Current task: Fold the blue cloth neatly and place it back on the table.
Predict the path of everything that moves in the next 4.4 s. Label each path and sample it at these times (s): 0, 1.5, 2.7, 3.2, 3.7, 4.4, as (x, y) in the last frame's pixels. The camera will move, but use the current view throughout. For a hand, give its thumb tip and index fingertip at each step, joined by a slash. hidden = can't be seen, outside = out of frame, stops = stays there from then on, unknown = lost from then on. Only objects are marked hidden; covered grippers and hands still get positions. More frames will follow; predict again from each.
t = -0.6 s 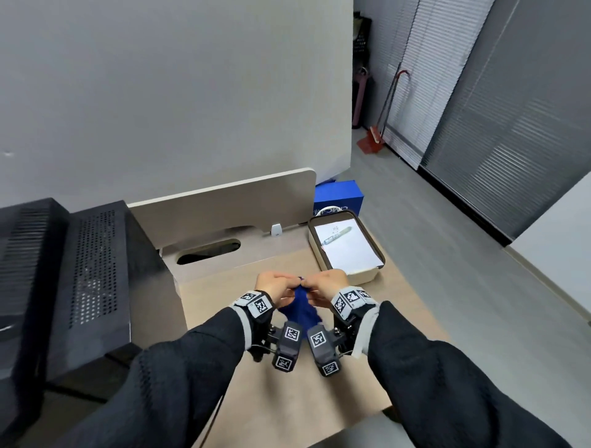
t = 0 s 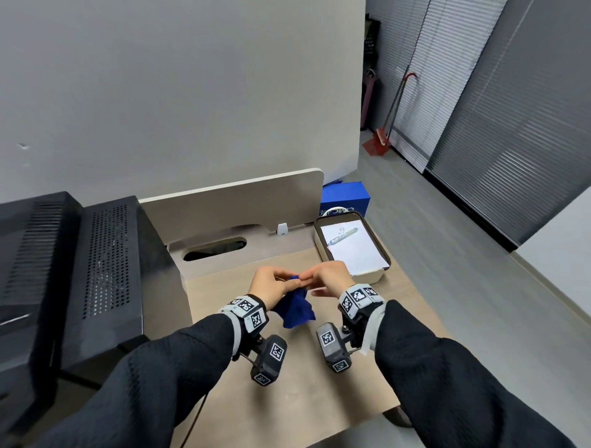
blue cloth: (295, 306) (291, 283) (302, 304) (302, 350) (301, 363) (279, 297)
left hand: (301, 283)/(302, 279) (257, 270)/(268, 264) (264, 293)/(272, 296) (272, 332)/(280, 333) (276, 352)/(274, 351) (261, 308)/(254, 297)
right hand: (306, 284)/(299, 281) (326, 276)/(312, 274) (332, 305)/(337, 300) (331, 336)/(332, 334) (324, 366)/(330, 366) (301, 299)/(300, 290)

